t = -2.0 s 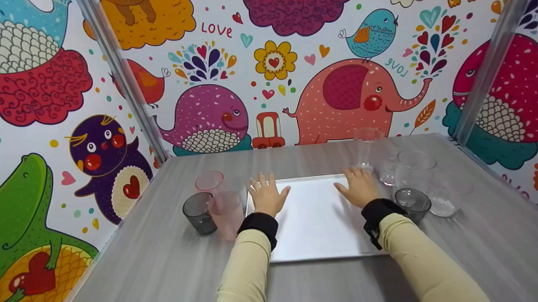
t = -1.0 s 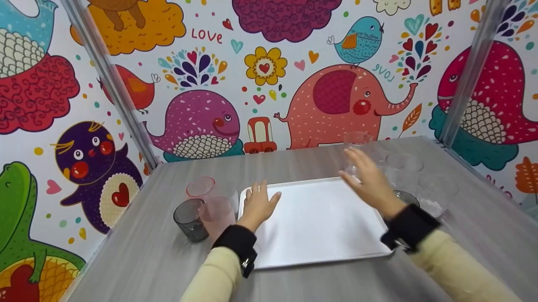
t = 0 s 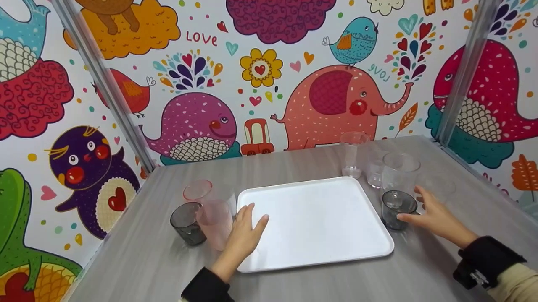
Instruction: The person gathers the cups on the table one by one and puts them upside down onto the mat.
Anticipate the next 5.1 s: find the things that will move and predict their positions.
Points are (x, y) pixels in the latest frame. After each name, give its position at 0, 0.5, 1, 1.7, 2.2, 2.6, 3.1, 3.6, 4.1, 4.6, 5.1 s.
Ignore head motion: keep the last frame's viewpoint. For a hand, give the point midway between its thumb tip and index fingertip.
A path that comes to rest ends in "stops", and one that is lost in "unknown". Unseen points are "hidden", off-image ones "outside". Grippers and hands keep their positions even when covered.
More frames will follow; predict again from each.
small blue-gray glass: (398, 209) (397, 209) (397, 208) (396, 185) (357, 170) (327, 177) (320, 180) (311, 182) (286, 181) (263, 189) (261, 198)
left hand: (260, 214) (260, 217) (260, 220) (262, 220) (277, 215) (293, 204) (306, 184) (305, 182) (284, 177) (264, 183) (257, 186)
right hand: (406, 204) (402, 210) (402, 211) (399, 187) (364, 175) (334, 181) (327, 183) (318, 185) (335, 187) (347, 189) (346, 191)

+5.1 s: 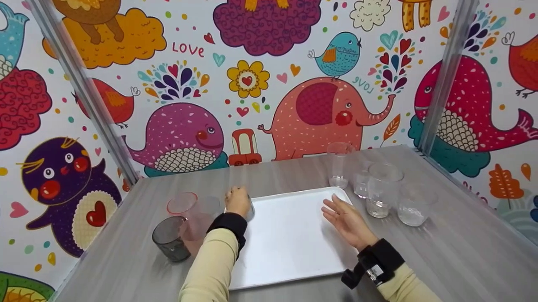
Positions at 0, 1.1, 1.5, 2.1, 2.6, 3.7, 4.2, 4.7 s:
larger dark gray glass: (171, 239) (171, 239) (171, 239) (171, 239) (170, 240) (171, 183) (225, 171) (267, 181)
left hand: (244, 198) (230, 167) (168, 167) (165, 237) (169, 242) (168, 187) (221, 175) (261, 186)
right hand: (333, 202) (329, 201) (331, 200) (331, 202) (333, 204) (342, 201) stops

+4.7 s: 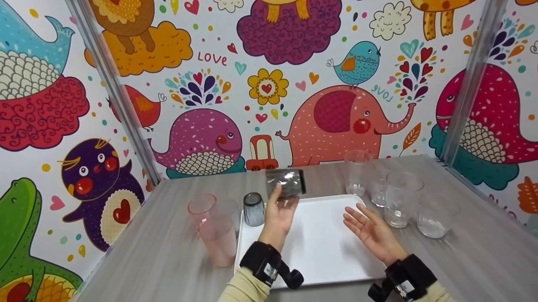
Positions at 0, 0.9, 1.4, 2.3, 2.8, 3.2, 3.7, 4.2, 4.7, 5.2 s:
larger dark gray glass: (285, 183) (310, 192) (308, 191) (282, 201) (278, 200) (278, 200) (277, 203) stops
left hand: (278, 190) (304, 196) (294, 208) (256, 252) (245, 259) (237, 258) (234, 259) (232, 259) (214, 262) (213, 239)
right hand: (358, 209) (321, 187) (318, 185) (280, 193) (273, 196) (272, 197) (273, 199) (273, 200) (274, 191) (331, 165)

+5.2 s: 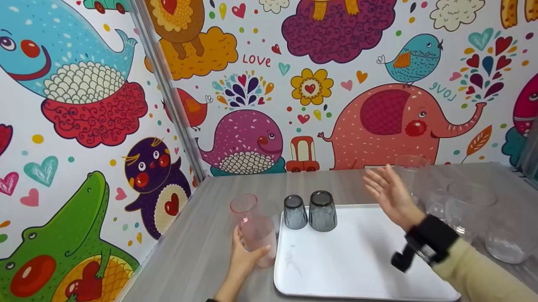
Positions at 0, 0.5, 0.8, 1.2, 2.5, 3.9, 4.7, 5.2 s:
tall frosted pink cup: (260, 239) (260, 238) (259, 238) (259, 215) (343, 217) (350, 205) stops
left hand: (253, 239) (258, 236) (257, 236) (249, 214) (326, 217) (303, 259) (293, 260) (279, 250)
right hand: (380, 171) (406, 215) (409, 221) (412, 222) (352, 215) (345, 194) (348, 196) (360, 191)

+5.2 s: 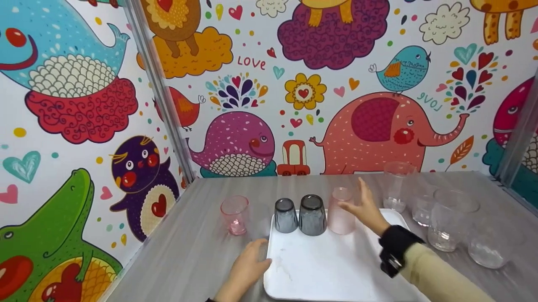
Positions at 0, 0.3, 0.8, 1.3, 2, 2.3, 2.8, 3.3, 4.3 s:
frosted whitish cup: (258, 223) (258, 223) (258, 223) (260, 219) (259, 212) (272, 204) (301, 206) (327, 213) (339, 218)
left hand: (269, 253) (253, 239) (252, 224) (254, 221) (255, 212) (264, 200) (282, 208) (309, 215) (288, 232)
right hand: (350, 195) (387, 199) (450, 235) (477, 249) (482, 254) (475, 254) (460, 253) (378, 223) (343, 208)

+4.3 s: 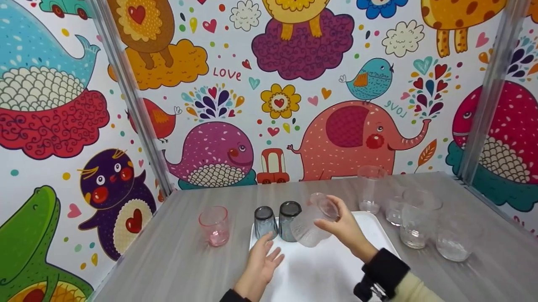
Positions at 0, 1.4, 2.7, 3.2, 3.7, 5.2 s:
frosted whitish cup: (314, 222) (262, 241) (265, 238) stops
wide round clear glass: (457, 239) (457, 239) (457, 239) (455, 238) (460, 225) (326, 222)
left hand: (267, 239) (214, 271) (224, 268) (223, 269) (223, 269) (309, 219)
right hand: (319, 213) (260, 234) (467, 227) (463, 231) (472, 220) (340, 214)

